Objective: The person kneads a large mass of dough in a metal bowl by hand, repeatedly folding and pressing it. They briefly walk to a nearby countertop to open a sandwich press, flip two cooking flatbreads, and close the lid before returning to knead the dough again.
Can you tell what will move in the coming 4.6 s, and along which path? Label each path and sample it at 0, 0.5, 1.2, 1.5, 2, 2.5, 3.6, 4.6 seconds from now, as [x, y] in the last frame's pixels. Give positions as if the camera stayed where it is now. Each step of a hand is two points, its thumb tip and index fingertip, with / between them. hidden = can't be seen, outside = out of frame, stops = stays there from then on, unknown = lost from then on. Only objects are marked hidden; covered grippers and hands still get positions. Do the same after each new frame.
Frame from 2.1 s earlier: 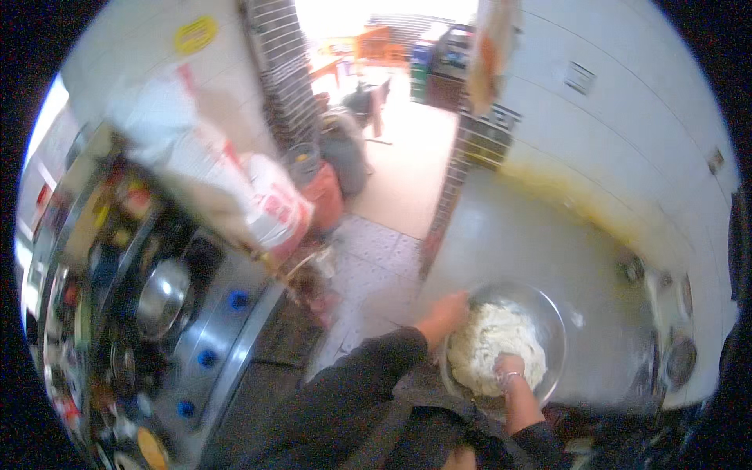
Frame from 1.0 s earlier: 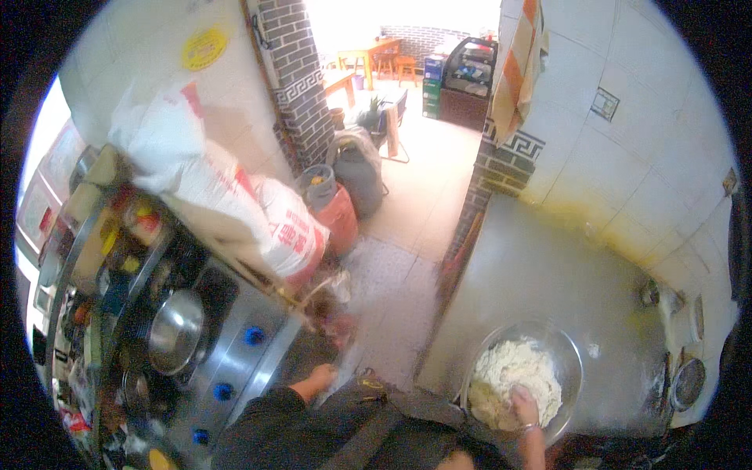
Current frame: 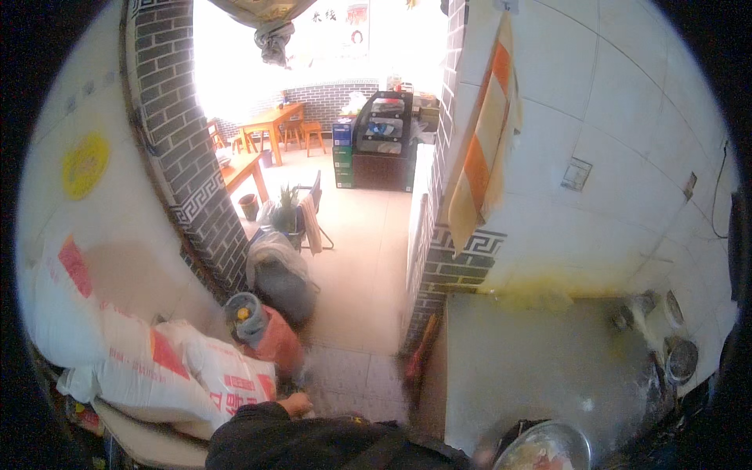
left hand: [307, 410]/[305, 407] [327, 321]/[325, 324] [298, 291]/[301, 293] [314, 234]/[317, 234] [327, 185]/[328, 185] [345, 176]/[345, 179] [416, 153]/[417, 154] [469, 113]/[468, 110]
right hand: [542, 453]/[539, 448] [511, 417]/[512, 414] [397, 258]/[397, 258] [393, 216]/[392, 218] [395, 165]/[395, 166] [407, 136]/[408, 136] [476, 127]/[476, 128] [492, 118]/[493, 118]

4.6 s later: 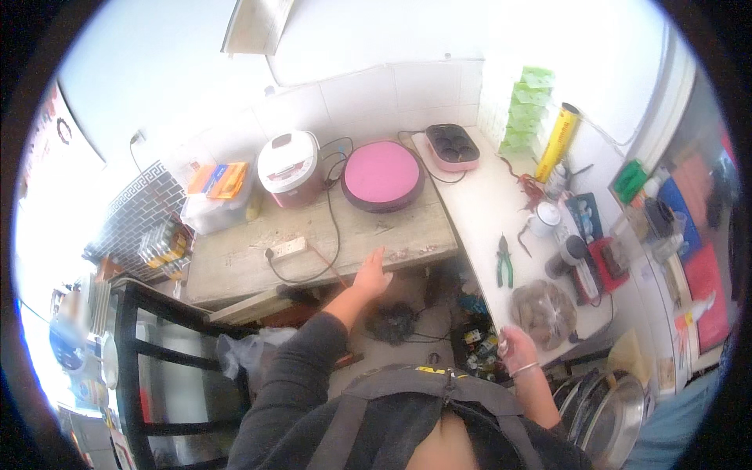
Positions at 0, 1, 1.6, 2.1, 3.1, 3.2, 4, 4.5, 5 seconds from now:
pink sandwich press lid: [382, 173] [383, 187] [358, 136] [356, 134] stops
left hand: [388, 275]/[380, 250] [405, 233]/[401, 231] [349, 95]/[343, 87] [346, 89]/[333, 82] [394, 211]/[381, 200] [398, 212]/[380, 195] [369, 190]/[364, 187] [364, 217]/[368, 219] [376, 229]/[375, 227]
right hand: [507, 330]/[508, 333] [475, 266]/[476, 269] [451, 234]/[452, 236] [420, 206]/[422, 206] [401, 196]/[411, 198] [396, 194]/[405, 196] [420, 206]/[423, 207] [433, 213]/[435, 213] [429, 207]/[428, 205]

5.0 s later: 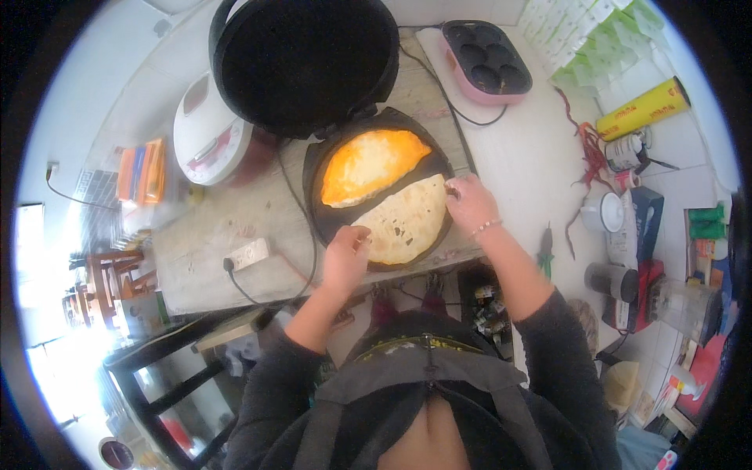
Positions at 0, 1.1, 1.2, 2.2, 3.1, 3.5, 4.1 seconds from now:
half-moon flatbread with dark spots: [404, 222] [391, 223] [394, 223] [383, 213] [398, 221] [393, 215] [387, 223]
left hand: [366, 241]/[365, 233] [416, 256]/[408, 238] [417, 255]/[409, 237] [392, 239]/[393, 215] [356, 239]/[357, 238] [370, 256]/[365, 253] [331, 293]/[331, 283]
right hand: [454, 195]/[451, 187] [456, 206]/[437, 198] [457, 204]/[440, 197] [437, 185]/[436, 179] [482, 230]/[480, 220] [420, 217]/[423, 215] [420, 180]/[419, 173]

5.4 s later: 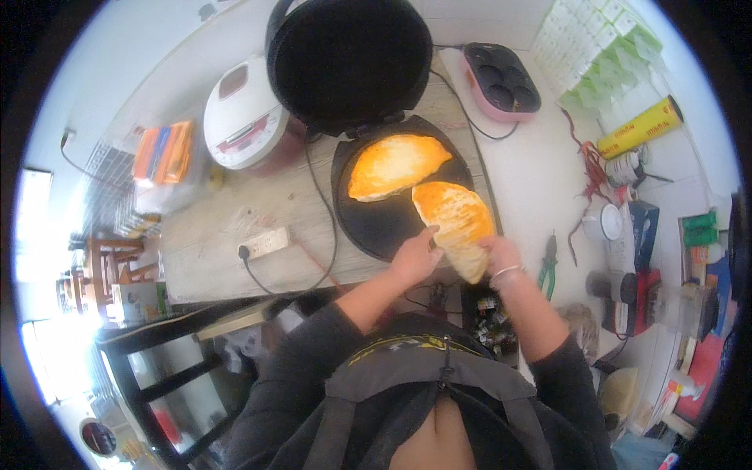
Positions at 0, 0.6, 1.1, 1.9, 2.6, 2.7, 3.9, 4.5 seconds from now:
pink sandwich press lid: [350, 61] [350, 61] [350, 61] [345, 60] [407, 180] [407, 182] [394, 203] [394, 203]
half-moon flatbread with dark spots: [455, 226] [391, 222] [418, 214] [418, 213] hidden hidden hidden hidden
left hand: [438, 251]/[433, 228] [366, 257]/[362, 235] [373, 200]/[369, 187] outside/[282, 16] [430, 278]/[429, 266] [430, 280]/[429, 265] [339, 440]/[340, 438] [337, 439]/[338, 437]
right hand: [476, 240]/[473, 242] [432, 265]/[438, 276] [486, 272]/[482, 287] [541, 285]/[529, 291] [585, 238]/[559, 226] [580, 239]/[554, 226] outside outside

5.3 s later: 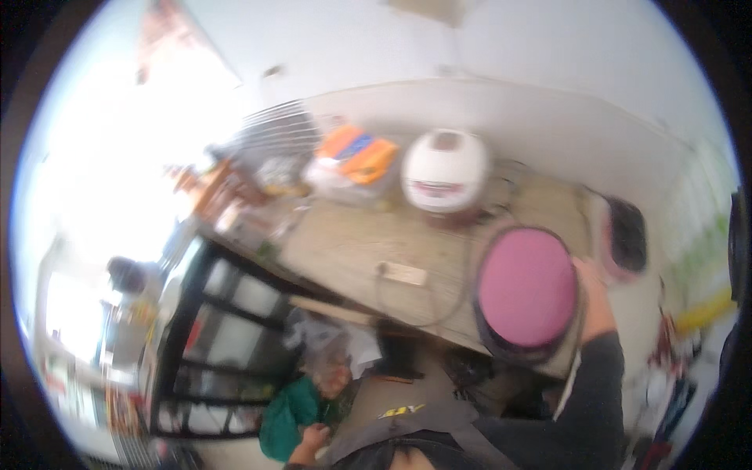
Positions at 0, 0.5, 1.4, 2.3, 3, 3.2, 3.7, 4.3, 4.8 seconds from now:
left hand: [329, 428]/[326, 426] [335, 438]/[332, 437] [343, 468]/[339, 469] outside [326, 444]/[325, 444] [322, 426]/[320, 427] [328, 431]/[325, 434] [326, 434]/[321, 433] [326, 442]/[321, 441]
right hand: [574, 259]/[580, 258] [563, 227]/[569, 232] [547, 224]/[563, 231] [479, 268]/[476, 260] [546, 257]/[555, 258] [550, 244]/[564, 243] [533, 223]/[535, 234] [537, 224]/[541, 226] [547, 207]/[553, 199]

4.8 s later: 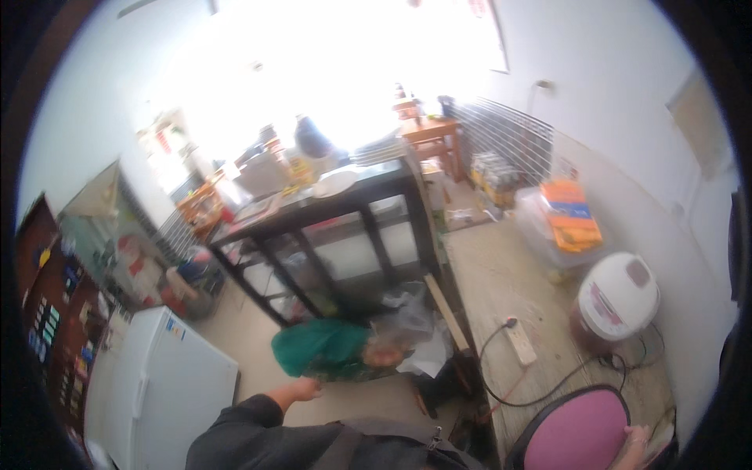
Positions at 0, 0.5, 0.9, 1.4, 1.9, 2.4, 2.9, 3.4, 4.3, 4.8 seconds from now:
left hand: [321, 396]/[318, 391] [277, 420]/[276, 417] [225, 459]/[227, 462] [234, 437]/[235, 438] [194, 367]/[196, 370] [184, 291]/[185, 292] [174, 290]/[175, 292] [152, 309]/[152, 312] [110, 322]/[110, 324] [101, 348]/[100, 352]
right hand: [632, 430]/[641, 428] [422, 391]/[426, 381] [261, 371]/[264, 366] [216, 336]/[217, 336] [201, 283]/[203, 283] [207, 254]/[209, 254] [186, 247]/[186, 249] [155, 266]/[155, 268] [120, 293]/[121, 296] [102, 315]/[103, 316]

